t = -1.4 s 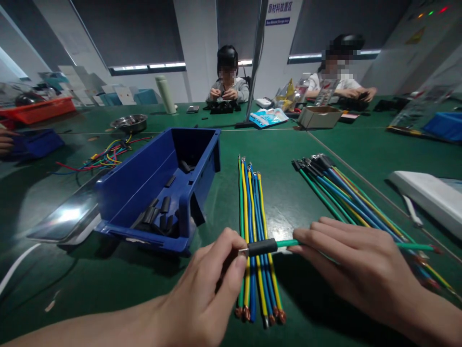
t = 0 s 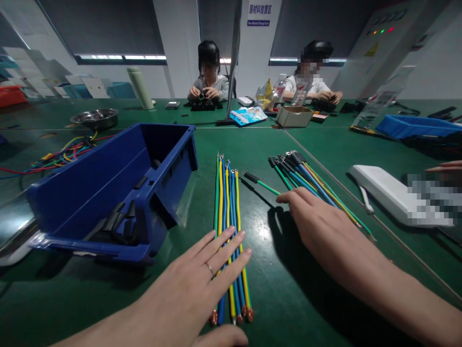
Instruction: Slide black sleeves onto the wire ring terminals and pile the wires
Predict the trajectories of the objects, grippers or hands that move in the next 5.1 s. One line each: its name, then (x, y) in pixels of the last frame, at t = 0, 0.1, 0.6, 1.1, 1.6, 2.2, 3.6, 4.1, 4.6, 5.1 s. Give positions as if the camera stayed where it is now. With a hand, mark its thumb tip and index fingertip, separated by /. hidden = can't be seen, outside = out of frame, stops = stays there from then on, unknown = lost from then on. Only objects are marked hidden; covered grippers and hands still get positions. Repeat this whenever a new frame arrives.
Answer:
green-yellow wire with ring terminal: (290, 200) (291, 197) (288, 212) (300, 203) (297, 205) stops
black sleeve: (251, 177) (256, 168) (266, 171) (271, 165) stops
green-yellow wire with ring terminal: (240, 236) (240, 236) (240, 236) (240, 236) (243, 246) (243, 238) (245, 240) (245, 230) stops
left hand: (246, 345)/(256, 256) (248, 345)/(257, 258) outside/(260, 281) (245, 346)/(254, 257) (247, 337)/(240, 248) (244, 344)/(243, 249) (230, 317)/(242, 262) (236, 334)/(231, 240) outside/(237, 251) outside/(238, 249)
right hand: (299, 216)/(279, 203) (296, 215)/(278, 195) (287, 214)/(276, 203) (290, 203)/(287, 197) outside/(231, 227) (259, 336)/(234, 224) (266, 336)/(231, 230) (265, 334)/(229, 229) (261, 330)/(230, 235) (263, 327)/(230, 239)

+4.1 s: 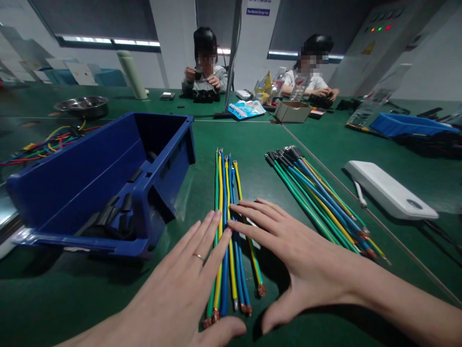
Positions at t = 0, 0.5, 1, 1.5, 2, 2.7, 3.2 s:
left hand: (236, 324)/(231, 234) outside/(237, 245) (246, 340)/(239, 243) (245, 333)/(240, 254) (243, 334)/(233, 233) (243, 319)/(240, 241) (238, 331)/(244, 243)
right hand: (266, 324)/(229, 223) (261, 321)/(230, 229) (263, 317)/(230, 233) (266, 321)/(229, 240) (269, 316)/(234, 241) (266, 320)/(240, 252) (252, 253)/(242, 214)

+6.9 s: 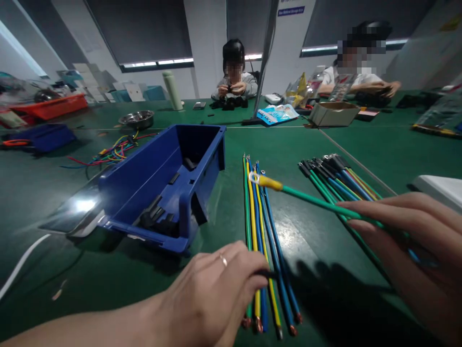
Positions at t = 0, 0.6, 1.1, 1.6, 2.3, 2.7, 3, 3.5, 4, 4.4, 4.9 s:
green-yellow wire with ring terminal: (339, 210) (323, 231) (320, 230) (322, 237) (323, 236) (326, 242) (327, 242) (326, 244) (323, 243) (328, 243) (333, 231)
black sleeve: (266, 274) (227, 228) (230, 229) (233, 231) (248, 233) (252, 245) (253, 245) (253, 246) (253, 246) (254, 247) (251, 227)
left hand: (258, 282)/(272, 285) (227, 222)/(229, 237) (230, 226)/(228, 242) (234, 230)/(238, 240) (236, 235)/(240, 226) (242, 246)/(245, 243) (245, 243)/(243, 241) (243, 242)/(240, 246) (243, 237)/(242, 257) (240, 236)/(238, 269) (241, 225)/(242, 225)
right hand: (351, 229)/(340, 211) (333, 232)/(339, 234) (327, 240)/(333, 236) (324, 243)/(327, 243) (317, 241)/(320, 240) (311, 245)/(317, 246) (313, 245)/(317, 244) (313, 247)/(318, 248) (313, 244)/(312, 242) (316, 245)/(311, 240) (319, 232)/(310, 226)

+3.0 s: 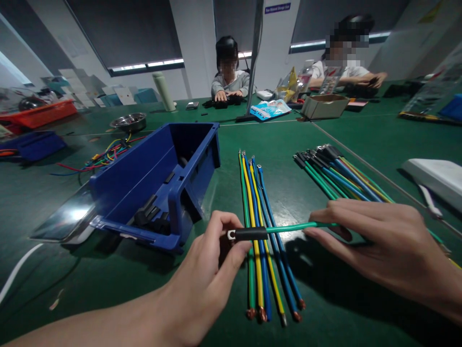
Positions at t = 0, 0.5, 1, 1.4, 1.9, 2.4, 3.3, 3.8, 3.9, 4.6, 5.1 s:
green-yellow wire with ring terminal: (323, 225) (321, 227) (318, 226) (321, 226) (323, 214) (314, 213) (339, 166) (330, 192) (330, 198) (315, 201) (328, 198)
black sleeve: (251, 234) (251, 235) (249, 235) (249, 236) (245, 217) (249, 226) (280, 139) (295, 138) (295, 144) (281, 159) (295, 157)
left hand: (244, 235)/(242, 234) (242, 234)/(239, 239) (241, 229)/(242, 250) (239, 228)/(238, 261) (239, 218)/(240, 218) (245, 231)/(248, 221) (256, 260)/(245, 205) (287, 333)/(282, 247) (284, 329)/(280, 245) (285, 324)/(283, 247) (283, 335)/(287, 244)
right hand: (311, 232)/(314, 230) (310, 233)/(315, 234) (311, 230)/(310, 229) (313, 231)/(308, 227) (316, 219)/(306, 213) (314, 219)/(304, 215) (349, 184)/(347, 162) (327, 201)/(311, 180) (323, 200)/(306, 184) (321, 210)/(304, 198) (308, 213)/(301, 198)

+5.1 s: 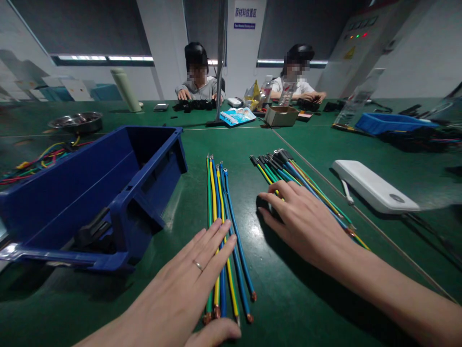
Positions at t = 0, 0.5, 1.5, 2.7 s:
left hand: (236, 332)/(241, 243) (229, 320)/(240, 242) (248, 328)/(232, 247) (208, 266)/(235, 249)
right hand: (263, 211)/(259, 198) (242, 336)/(218, 232) (232, 293)/(214, 231) (241, 247)/(236, 232)

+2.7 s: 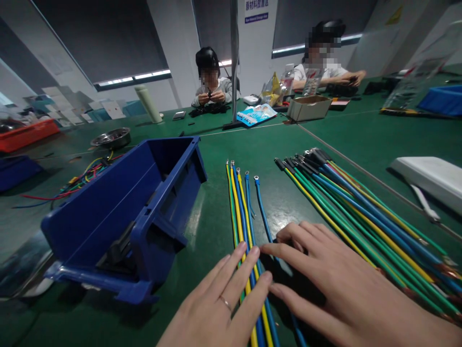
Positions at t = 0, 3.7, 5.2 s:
blue wire with ring terminal: (273, 246) (317, 211) hidden
black sleeve: hidden (203, 251) (220, 287)
bunch of black-sleeved colored wires: (352, 209) (352, 209) (277, 205)
left hand: (237, 296)/(267, 277) (207, 265)/(196, 230) (255, 294)/(238, 293)
right hand: (277, 280)/(269, 258) (333, 219)/(350, 219) (252, 196)/(257, 169)

